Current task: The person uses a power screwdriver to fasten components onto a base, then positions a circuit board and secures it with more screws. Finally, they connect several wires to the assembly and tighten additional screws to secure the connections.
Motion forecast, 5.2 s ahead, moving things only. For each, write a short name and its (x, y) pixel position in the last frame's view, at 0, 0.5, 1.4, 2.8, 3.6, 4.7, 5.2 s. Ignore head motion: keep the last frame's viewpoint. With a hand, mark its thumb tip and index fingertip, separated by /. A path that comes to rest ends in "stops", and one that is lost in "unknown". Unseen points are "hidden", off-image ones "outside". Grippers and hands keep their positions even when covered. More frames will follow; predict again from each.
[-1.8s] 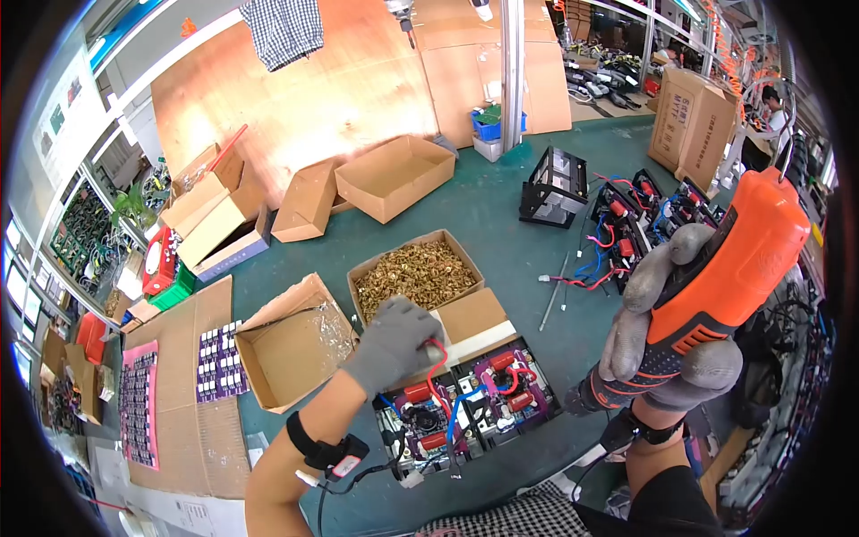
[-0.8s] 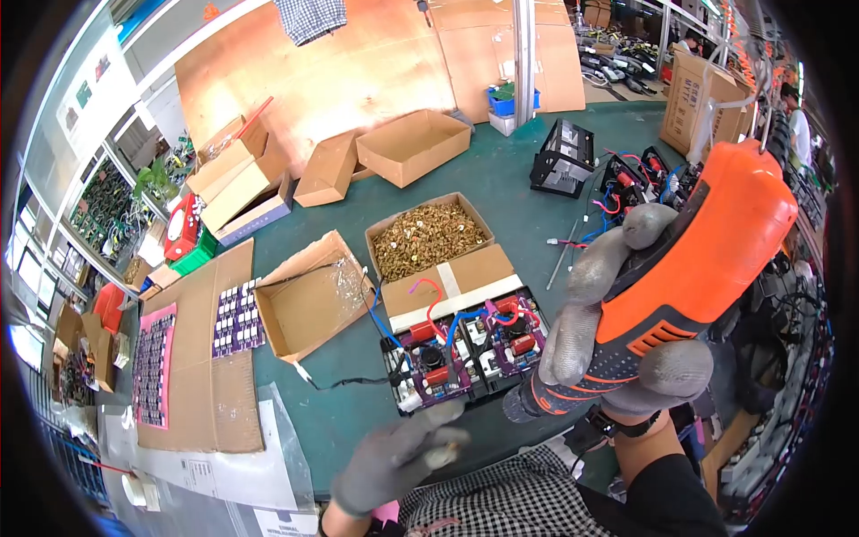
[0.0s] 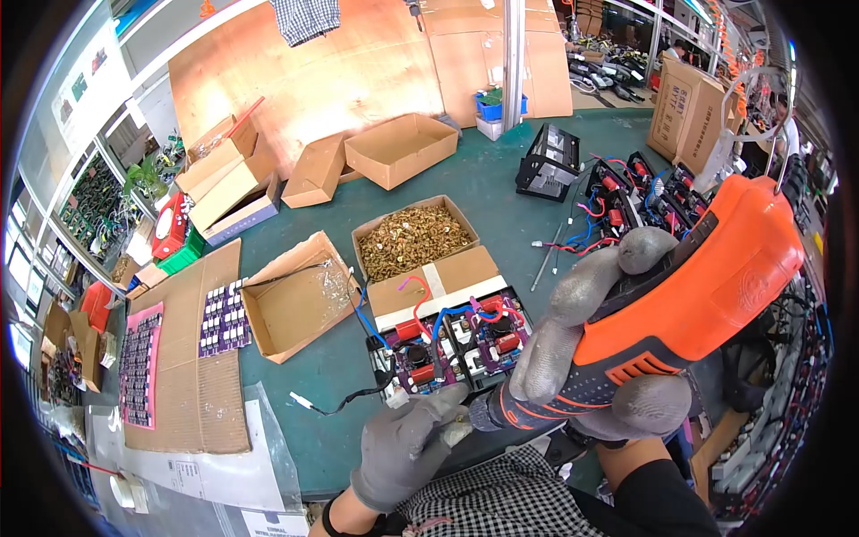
orange power screwdriver: (667, 306) (622, 234) (611, 234) (615, 239) (560, 247) (622, 178) (638, 162)
thin black wire with white connector: hidden hidden (317, 275) (357, 266) (395, 284) hidden (438, 294)
left hand: (464, 428)/(455, 381) (319, 324)/(321, 319) (304, 273)/(302, 271) (456, 325)/(455, 318) (474, 327)/(477, 314) (416, 291)/(420, 286) (421, 267)/(438, 233)
right hand: (655, 396)/(615, 220) (553, 296)/(575, 191) (629, 259)/(578, 198) (561, 305)/(566, 201) (473, 318)/(481, 229) (606, 225)/(601, 141) (654, 187)/(633, 97)

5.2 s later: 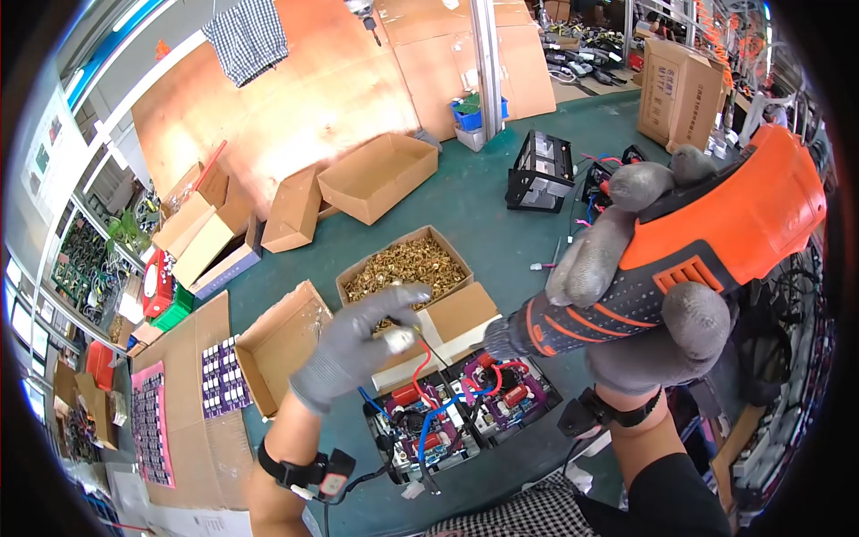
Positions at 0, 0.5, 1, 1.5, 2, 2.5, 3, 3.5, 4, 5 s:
orange power screwdriver: (678, 248) (705, 268) (713, 266) (652, 272) (623, 260) (616, 257) (643, 240) (594, 212) (583, 215) (410, 240)
thin black wire with white connector: (432, 352) (435, 344) (439, 336) (441, 328) stops
left hand: (407, 337)/(422, 295) (455, 372)/(460, 312) (446, 385)/(464, 335) (267, 516)/(247, 452) (497, 458)/(483, 408) (499, 454)/(481, 406) (497, 455)/(480, 406) (485, 452)/(491, 400) (495, 455)/(478, 413) (496, 455)/(476, 409)
right hand: (699, 299)/(667, 134) (703, 337)/(680, 150) (711, 325)/(676, 145) (609, 338)/(609, 223) (576, 338)/(574, 246) (559, 340)/(564, 246) (569, 335)/(578, 223) (542, 276)/(546, 202) (532, 277)/(532, 188) (396, 316)/(396, 255)

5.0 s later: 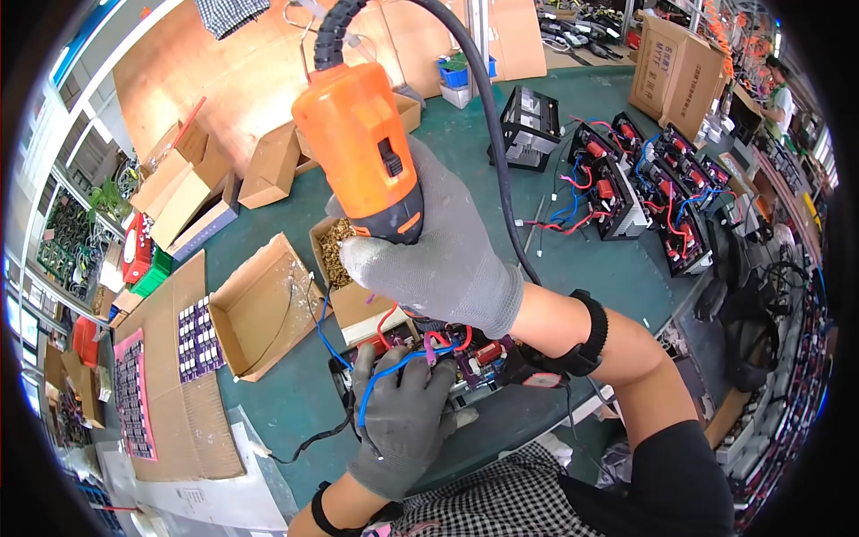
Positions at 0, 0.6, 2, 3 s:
orange power screwdriver: (369, 161) (381, 185) (552, 251) (486, 285)
left hand: (470, 418)/(448, 366) (465, 418)/(450, 370) (464, 412)/(446, 358) (392, 465)/(373, 434)
right hand: (350, 244)/(355, 179) (361, 272)/(364, 192) (452, 339)/(461, 218) (391, 380)/(378, 251)

